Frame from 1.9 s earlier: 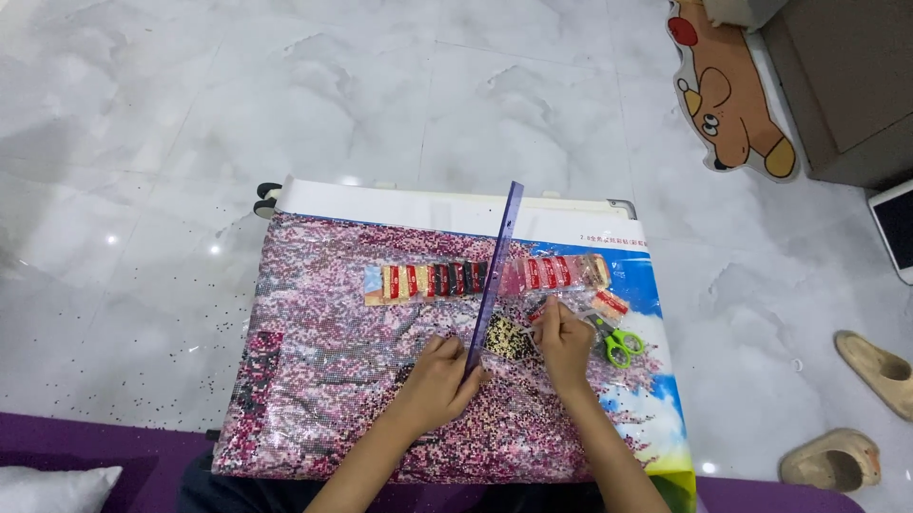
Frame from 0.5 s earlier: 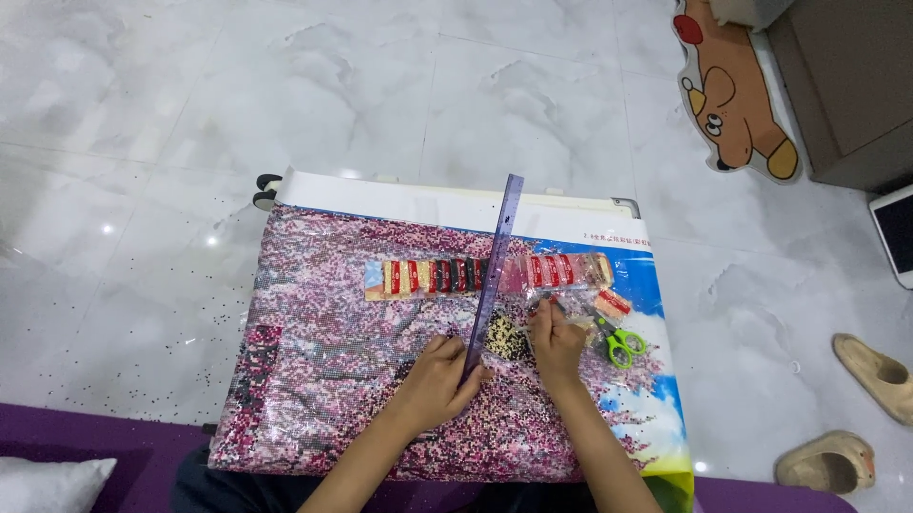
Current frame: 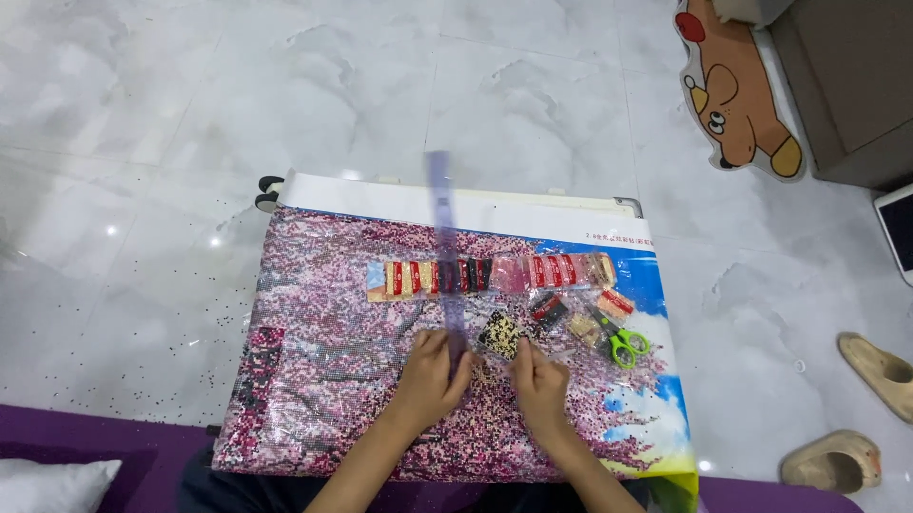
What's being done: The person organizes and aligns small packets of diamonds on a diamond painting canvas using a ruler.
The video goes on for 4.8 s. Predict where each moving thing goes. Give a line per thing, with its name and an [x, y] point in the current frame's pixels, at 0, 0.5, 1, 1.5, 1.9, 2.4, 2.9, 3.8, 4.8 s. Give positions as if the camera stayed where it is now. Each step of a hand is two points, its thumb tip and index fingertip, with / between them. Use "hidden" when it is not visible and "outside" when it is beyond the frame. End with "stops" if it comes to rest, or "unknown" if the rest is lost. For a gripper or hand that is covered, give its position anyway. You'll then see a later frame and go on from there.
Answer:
translucent purple ruler: [448, 264] [434, 265] [432, 266] [452, 275] [465, 277] stops
thin clear diamond painting pen: [532, 355] [528, 354] [523, 353] [534, 357] [564, 317] [559, 310] [554, 314] [555, 338] [527, 354]
left hand: [469, 355]/[474, 358] [474, 360]/[476, 351] [476, 359]/[475, 352] [477, 366]/[477, 360] stops
right hand: [518, 346]/[508, 376] [509, 347]/[503, 376] [501, 346]/[498, 370] [517, 347]/[505, 364] [573, 305]/[546, 331] [540, 302]/[527, 323] [531, 305]/[522, 322] [532, 333]/[520, 369] [506, 348]/[499, 360]

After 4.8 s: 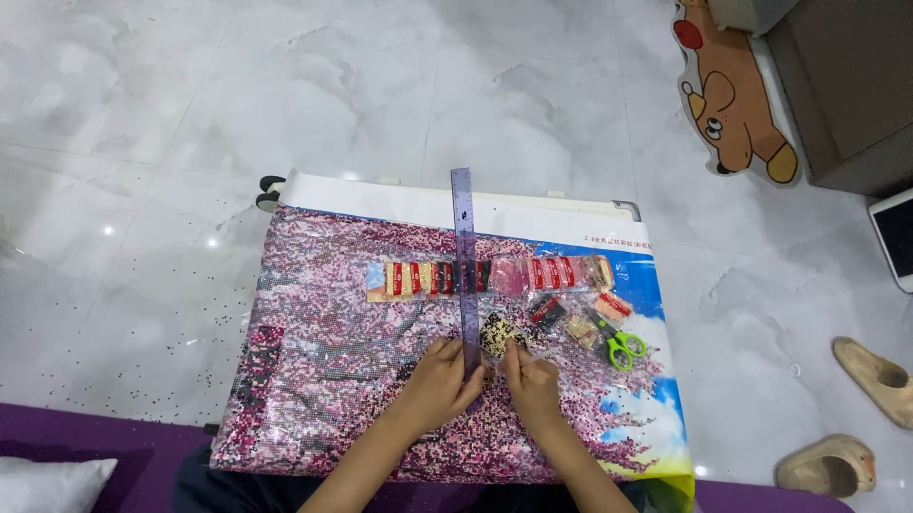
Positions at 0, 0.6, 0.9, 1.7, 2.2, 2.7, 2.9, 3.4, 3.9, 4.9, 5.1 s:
translucent purple ruler: [466, 279] [462, 277] [466, 279] [457, 275] [471, 280] [477, 280] [478, 280] [479, 280] [477, 280] [440, 265] [447, 267]
thin clear diamond painting pen: [526, 355] [533, 356] [529, 355] [588, 345] [562, 312] [560, 311] [558, 312] [558, 313] [557, 313] [533, 351] [532, 351]
right hand: [506, 348]/[499, 361] [513, 347]/[503, 369] [507, 347]/[500, 368] [574, 321]/[545, 337] [583, 293]/[540, 275] [541, 301]/[530, 327] [537, 304]/[525, 325] [537, 304]/[525, 323] [537, 304]/[526, 332] [508, 343]/[499, 363] [508, 343]/[498, 365]

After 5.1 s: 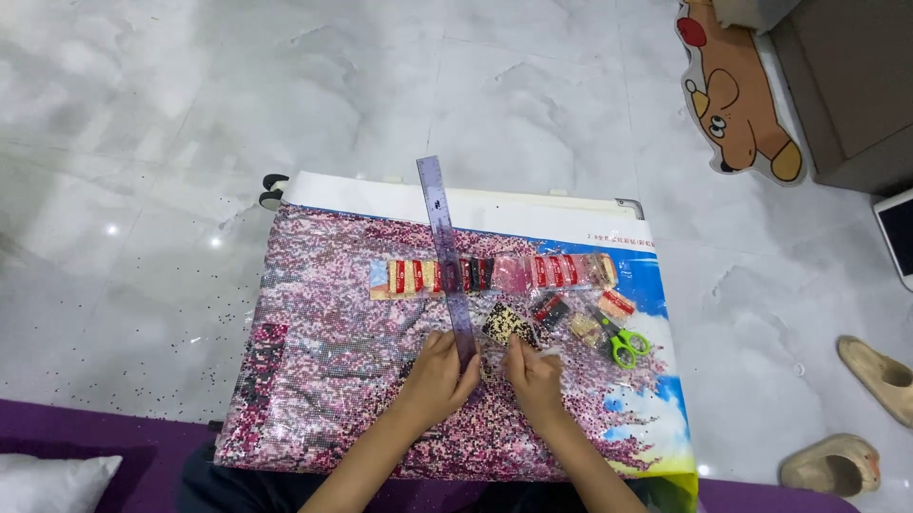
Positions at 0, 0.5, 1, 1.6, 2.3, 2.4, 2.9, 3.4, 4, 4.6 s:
translucent purple ruler: [449, 266] [454, 271] [457, 273] [487, 281] [483, 279] [486, 279] [486, 277] [481, 276] [470, 268] [473, 271]
thin clear diamond painting pen: [534, 351] [527, 352] [529, 351] [552, 312] [558, 312] [556, 314] [556, 311] [567, 325] [538, 352] [534, 352]
left hand: [477, 359]/[478, 353] [475, 362]/[475, 357] [475, 364]/[476, 366] stops
right hand: [510, 342]/[500, 365] [506, 342]/[497, 368] [507, 343]/[499, 370] [545, 297]/[527, 325] [534, 301]/[522, 323] [530, 302]/[520, 325] [536, 299]/[523, 320] [573, 299]/[551, 329] [510, 342]/[501, 358] [512, 342]/[500, 366]

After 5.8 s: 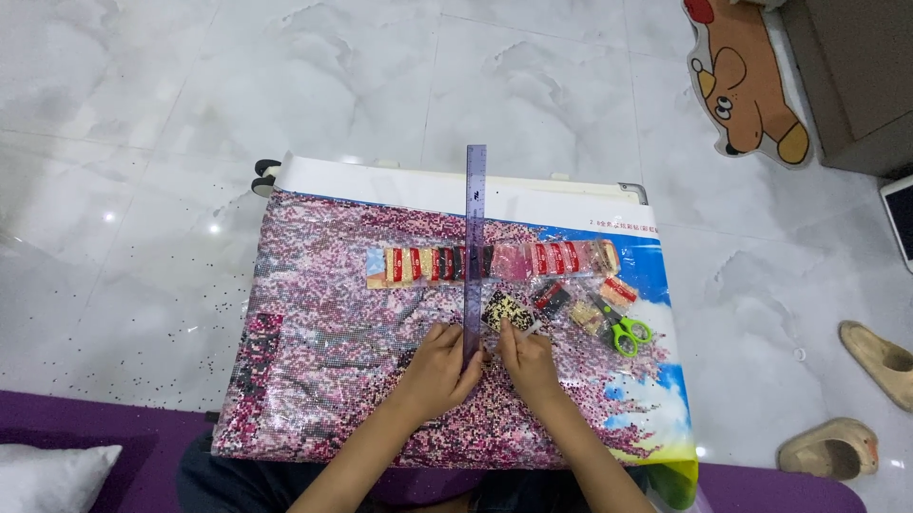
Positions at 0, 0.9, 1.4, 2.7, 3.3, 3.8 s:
thin clear diamond painting pen: [525, 332] [551, 330] [555, 297] stops
right hand: [501, 327]/[497, 350] [547, 316]/[520, 341] [549, 280]/[531, 309] [535, 288]/[522, 307] stops

